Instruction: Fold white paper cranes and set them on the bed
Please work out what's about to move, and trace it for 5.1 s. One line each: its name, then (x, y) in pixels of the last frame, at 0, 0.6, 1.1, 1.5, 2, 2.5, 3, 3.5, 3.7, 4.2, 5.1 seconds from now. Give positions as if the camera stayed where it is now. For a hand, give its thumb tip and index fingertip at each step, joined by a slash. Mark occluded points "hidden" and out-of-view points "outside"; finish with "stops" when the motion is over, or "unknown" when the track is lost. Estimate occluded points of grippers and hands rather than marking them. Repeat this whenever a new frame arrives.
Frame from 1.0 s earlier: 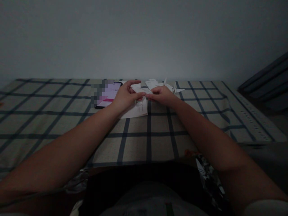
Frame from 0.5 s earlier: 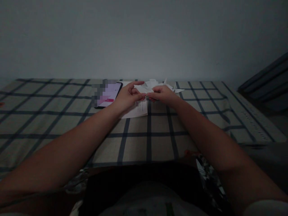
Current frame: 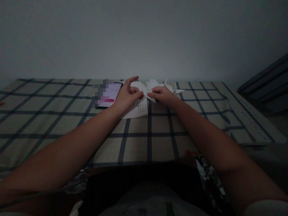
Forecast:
partly folded white paper crane: (143, 91) (144, 90) (144, 94) (145, 97) (146, 94) (146, 95) (146, 96) (146, 91) (146, 91) (145, 91) (142, 89)
left hand: (144, 94)/(140, 79) (144, 92)/(141, 95) (146, 95)/(145, 96) (148, 95)/(146, 98) (148, 98)/(147, 99) (147, 99)/(146, 102) (149, 99)/(146, 102) (148, 95)/(147, 99) (149, 96)/(147, 99) (149, 97)/(144, 102) (147, 93)/(142, 97)
right hand: (147, 95)/(154, 98) (149, 90)/(149, 91) (147, 97)/(145, 96) (148, 100)/(147, 99) (148, 96)/(148, 96) (148, 97)/(147, 96) (147, 96)/(147, 95) (148, 94)/(148, 88) (148, 95)/(147, 89) (147, 95)/(148, 89) (144, 98)/(147, 101)

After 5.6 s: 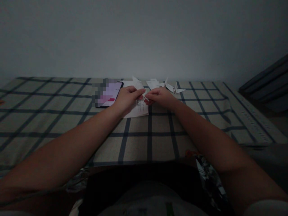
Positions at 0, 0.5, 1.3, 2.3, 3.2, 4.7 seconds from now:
partly folded white paper crane: (140, 86) (137, 85) (141, 90) (145, 89) stops
left hand: (147, 90)/(140, 94) (145, 89)/(138, 93) (147, 89)/(140, 95) (147, 90)/(140, 88) (146, 89)/(144, 84) (146, 94)/(145, 88)
right hand: (144, 96)/(145, 101) (144, 96)/(145, 100) (143, 96)/(147, 101) (148, 88)/(147, 91) (148, 89)/(148, 86) (145, 94)/(148, 88)

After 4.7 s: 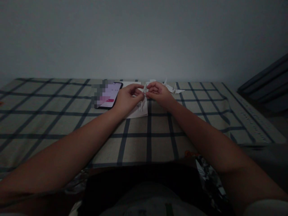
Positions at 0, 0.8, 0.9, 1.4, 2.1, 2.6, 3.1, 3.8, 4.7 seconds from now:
partly folded white paper crane: (145, 91) (146, 90) (146, 90) (146, 91) (147, 90) (144, 94) (144, 97) (143, 97) (141, 89)
left hand: (145, 95)/(144, 89) (145, 93)/(144, 93) (145, 93)/(143, 93) (146, 93)/(144, 94) (146, 93)/(143, 82) (148, 92)/(147, 95) (149, 97)/(146, 100) (150, 98)/(146, 101) (146, 88)/(145, 92)
right hand: (144, 95)/(148, 88) (145, 90)/(148, 90) (144, 91)/(147, 89) (146, 91)/(148, 96) (148, 89)/(149, 90) (147, 91)/(148, 88) (149, 95)/(149, 93) (148, 97)/(149, 95) (147, 91)/(147, 92)

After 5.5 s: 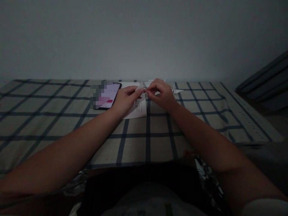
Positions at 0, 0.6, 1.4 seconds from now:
partly folded white paper crane: (141, 88) (144, 86) (147, 85)
left hand: (145, 89)/(144, 93) (147, 93)/(145, 84) (149, 97)/(150, 82)
right hand: (147, 91)/(149, 93) (151, 86)/(151, 85) (146, 89)/(146, 88)

